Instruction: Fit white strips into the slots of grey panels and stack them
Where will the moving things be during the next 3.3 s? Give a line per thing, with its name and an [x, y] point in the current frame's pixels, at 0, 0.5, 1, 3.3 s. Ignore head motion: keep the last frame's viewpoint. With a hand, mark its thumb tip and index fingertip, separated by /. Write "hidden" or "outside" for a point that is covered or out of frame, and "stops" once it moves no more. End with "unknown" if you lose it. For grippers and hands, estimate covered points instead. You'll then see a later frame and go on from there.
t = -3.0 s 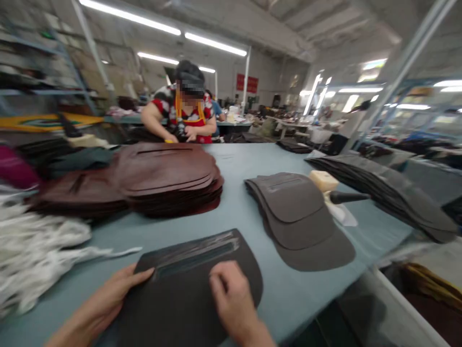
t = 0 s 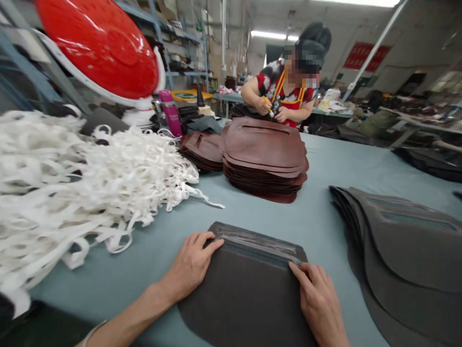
dark grey slotted panel: [247, 287] [230, 271] [229, 274] hidden
white strip: [209, 200] [209, 200] [209, 206] [212, 173]
left hand: [208, 248]/[222, 240] [207, 245]/[214, 242] [197, 200]/[203, 200] [192, 202]/[193, 203]

